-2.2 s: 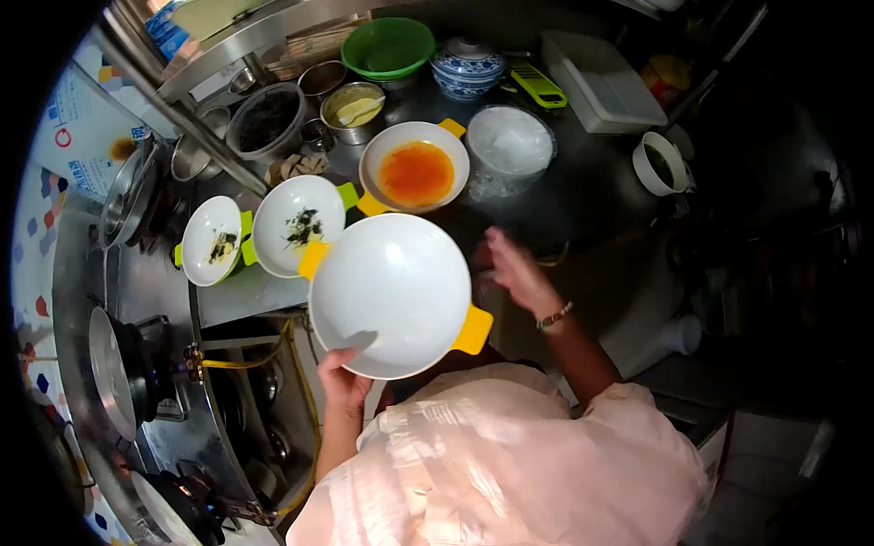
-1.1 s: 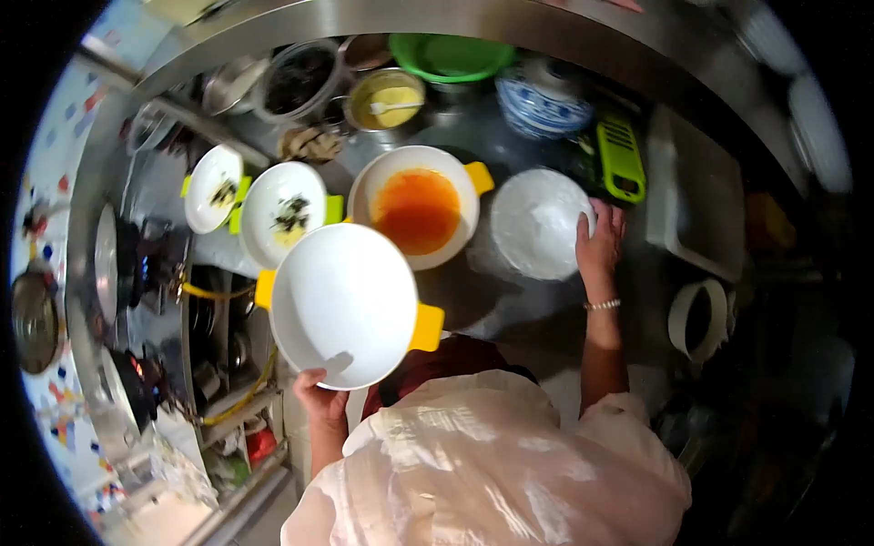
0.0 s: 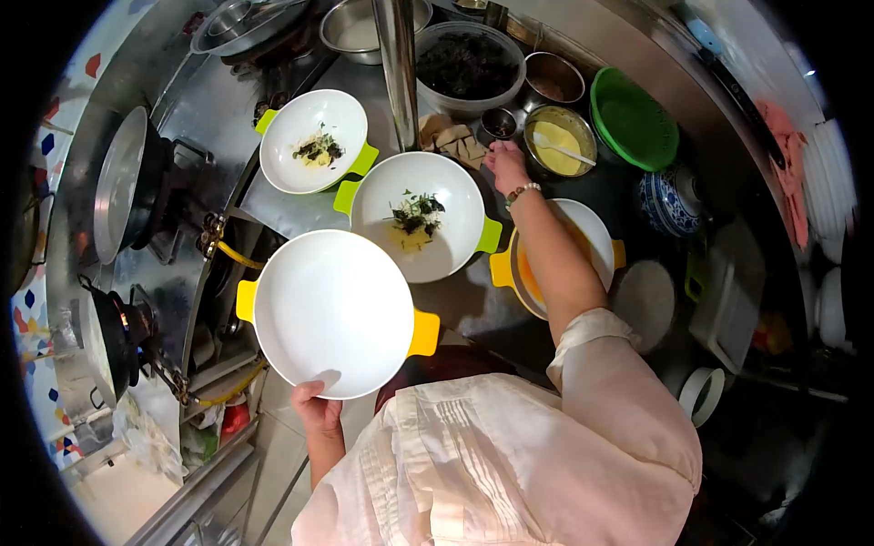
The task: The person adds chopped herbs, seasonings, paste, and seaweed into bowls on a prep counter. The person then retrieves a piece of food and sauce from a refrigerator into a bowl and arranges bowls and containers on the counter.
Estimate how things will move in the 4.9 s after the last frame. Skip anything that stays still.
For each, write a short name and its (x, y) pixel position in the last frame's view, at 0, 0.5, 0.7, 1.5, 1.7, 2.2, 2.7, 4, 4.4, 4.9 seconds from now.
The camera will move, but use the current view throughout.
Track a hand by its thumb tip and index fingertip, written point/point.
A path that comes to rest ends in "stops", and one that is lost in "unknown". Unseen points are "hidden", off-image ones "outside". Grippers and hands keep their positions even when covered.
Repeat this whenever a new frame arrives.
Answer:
white bowl with yellow handles: (335, 314) (363, 342) (478, 374) (662, 380) stops
small steel cup with handle: (498, 126) (556, 163) (668, 274) (710, 425) (700, 424) (695, 423) (704, 419) (503, 151) (502, 131) (650, 233)
small metal spoon: hidden hidden hidden (705, 423) (695, 422) (688, 421) (699, 413) (508, 157) hidden hidden
left hand: (316, 387)/(313, 346) (348, 413)/(341, 375) (444, 435)/(440, 401) (651, 403)/(651, 387) (650, 401)/(647, 387) (678, 429)/(678, 427) (686, 422)/(684, 419) (494, 349)/(491, 339) (487, 339)/(486, 331) (640, 397)/(632, 385)
right hand: (497, 142)/(492, 144) (569, 195)/(561, 199) (679, 302)/(669, 305) (703, 437)/(697, 438) (690, 434)/(684, 436) (683, 434)/(682, 431) (692, 432)/(688, 429) (505, 173)/(499, 175) (488, 166)/(490, 167) (669, 418)/(661, 421)

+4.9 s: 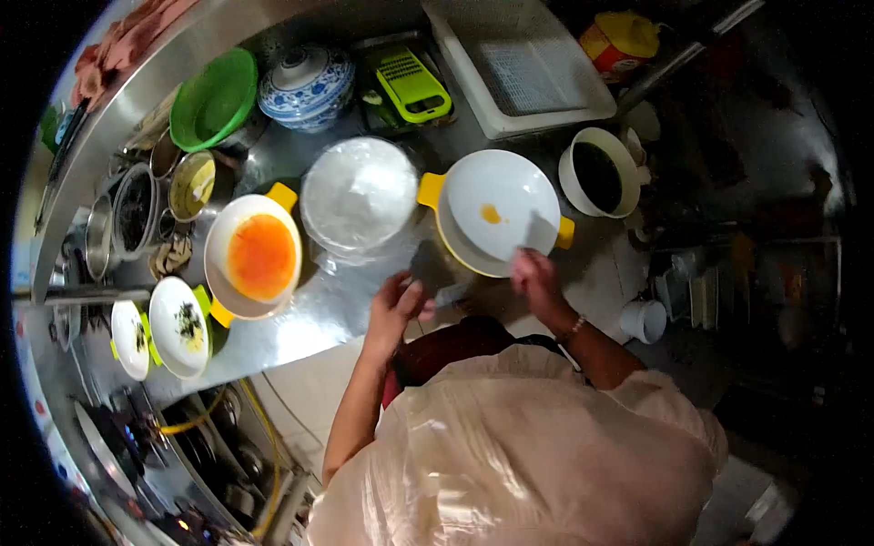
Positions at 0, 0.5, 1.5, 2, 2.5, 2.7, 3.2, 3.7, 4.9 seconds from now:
white bowl with yellow handles: (497, 213) (496, 240) outside outside outside outside outside outside outside
left hand: (416, 284)/(413, 274) (488, 297)/(471, 274) outside outside outside outside outside outside outside
right hand: (519, 254)/(515, 266) (581, 220)/(562, 224) outside outside outside outside outside outside outside

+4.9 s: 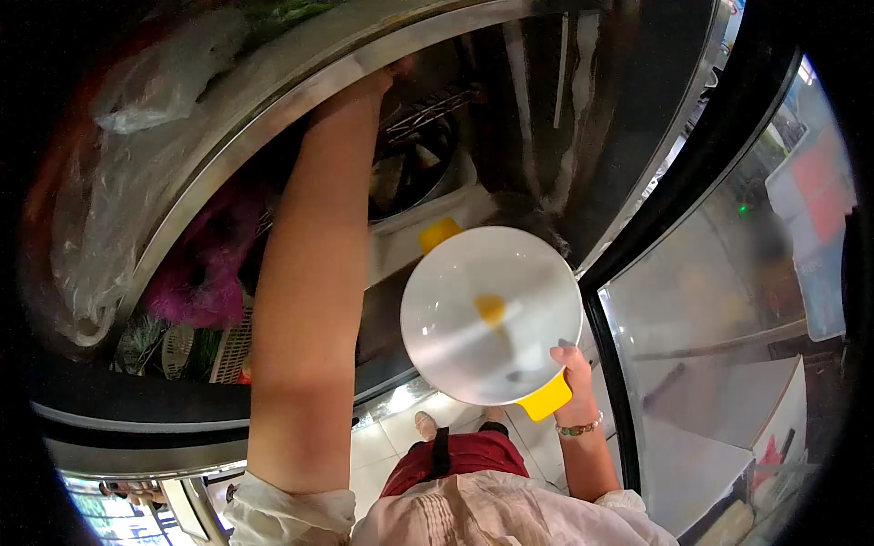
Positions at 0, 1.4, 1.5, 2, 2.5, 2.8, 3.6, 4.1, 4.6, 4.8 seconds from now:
white bowl with yellow handles: (492, 315) (517, 340) (520, 336) (516, 324) (486, 306) stops
metal ladle: hidden (385, 166) (390, 164) (405, 172) (387, 175) (386, 177) (396, 168) (397, 171) stops
triangular piece of brown tofu: hidden hidden hidden (419, 166) (392, 166) (391, 169) (402, 160) (402, 166) (396, 163) (408, 172)
left hand: (388, 13)/(395, 20) (377, 198)/(382, 186) (383, 194)/(388, 182) (375, 198)/(378, 186) (349, 197)/(358, 190) (343, 204)/(348, 195) (349, 199)/(353, 188) (345, 203)/(347, 190) (338, 202)/(339, 193) (350, 200)/(353, 192)
right hand: (555, 354)/(539, 329) (596, 368)/(580, 348) (603, 366)/(584, 350) (601, 348)/(574, 337) (571, 323)/(546, 306) (559, 325)/(538, 307) (568, 331)/(548, 315) (567, 333)/(545, 316) stops

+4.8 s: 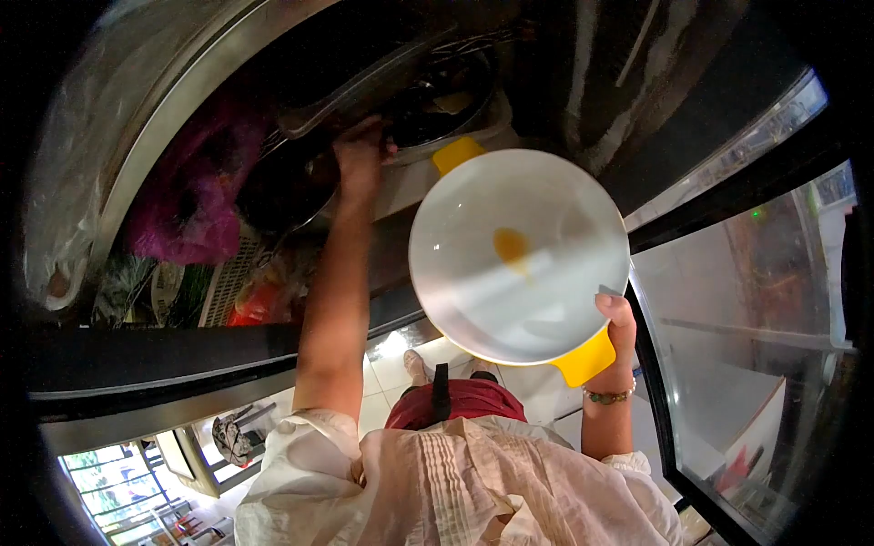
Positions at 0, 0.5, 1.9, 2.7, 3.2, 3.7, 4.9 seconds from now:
white bowl with yellow handles: (519, 257) (520, 257) (497, 235) (521, 229) (535, 231) (532, 225) (544, 261)
metal ladle: (434, 105) (423, 108) (423, 106) (468, 182) (494, 169) (525, 194) (482, 110)
triangular piece of brown tofu: (448, 104) (425, 103) (433, 91) (490, 210) hidden hidden (552, 250)
left hand: (379, 125)/(382, 117) (371, 128)/(376, 123) (352, 137)/(359, 123) (390, 259)/(402, 233) (401, 246)/(412, 217) (467, 258)/(479, 234) (388, 147)/(402, 138)
right hand: (599, 299)/(580, 273) (603, 299)/(579, 274) (577, 264)/(558, 248) (591, 268)/(571, 240) (603, 278)/(584, 247) (593, 269)/(574, 243) (604, 305)/(587, 279)

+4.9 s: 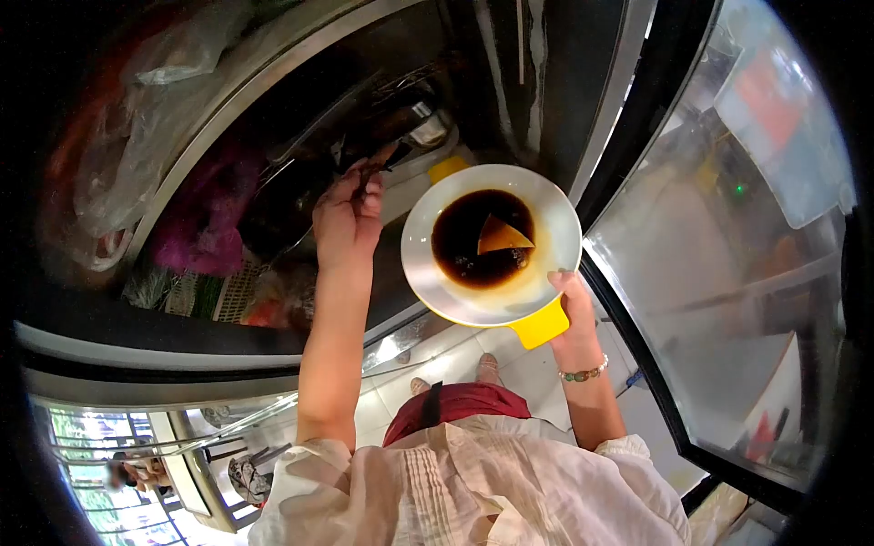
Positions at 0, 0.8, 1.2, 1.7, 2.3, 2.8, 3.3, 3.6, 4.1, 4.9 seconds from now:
white bowl with yellow handles: (492, 246) (519, 313) (561, 352) (595, 330) (654, 389) (684, 407) (658, 367) (676, 298) (723, 201) (772, 158)
clear plastic curtain strip: hidden hidden hidden hidden hidden (610, 137) (610, 137) (610, 137) (651, 81) hidden
glass refrigerator door: (721, 259) (721, 259) (721, 259) (721, 259) (636, 175) (624, 160) (421, 240) (328, 105) (328, 105) hidden
triangular piece of brown tofu: (501, 238) (525, 295) (577, 329) (582, 324) (659, 390) (681, 390) (647, 347) (663, 281) (708, 205) (761, 176)
small translucent tub in a plastic bag: hidden (484, 190) (493, 196) (501, 241) hidden hidden (475, 324) (494, 302) (661, 216) (692, 112)
left hand: (349, 171)/(360, 163) (367, 43)/(371, 28) (458, 198)/(466, 201) (468, 246)/(460, 243) (600, 244)/(602, 243) (582, 261)/(585, 258) (457, 328)/(458, 323) (475, 316)/(478, 307) (648, 203)/(657, 198) (677, 106)/(680, 107)
right hand: (556, 276)/(537, 257) (590, 350)/(567, 332) (612, 401)/(597, 380) (640, 383)/(626, 363) (663, 453)/(665, 431) (696, 461)/(696, 442) (685, 408)/(681, 383) (702, 345)/(694, 326) (742, 239)/(738, 224) (778, 183)/(777, 180)

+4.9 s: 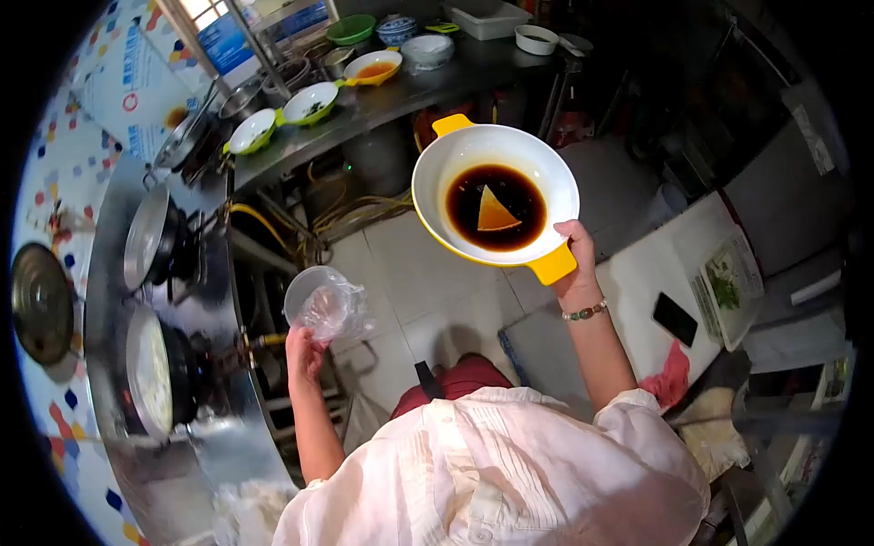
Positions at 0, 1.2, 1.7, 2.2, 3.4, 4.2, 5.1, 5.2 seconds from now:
white bowl with yellow handles: (496, 194) (483, 61) (480, 55) (479, 47) stops
triangular piece of brown tofu: (494, 213) (480, 63) (482, 56) (480, 53) (480, 53) (480, 53) hidden hidden
small translucent tub in a plastic bag: (326, 304) (439, 65) (448, 64) (390, 30) (404, 55) stops
left hand: (310, 330)/(312, 312) (427, 62)/(422, 62) (444, 60)/(436, 65) (394, 29)/(389, 31) (410, 53)/(407, 54) (400, 101)/(402, 107) (367, 98)/(366, 106) (346, 107)/(346, 115)
right hand: (558, 225)/(538, 206) (504, 71)/(500, 74) (503, 51)/(499, 56) (442, 51)/(442, 60) (446, 72)/(442, 76) (439, 54)/(432, 48) (442, 56)/(439, 47) (437, 50)/(433, 40)

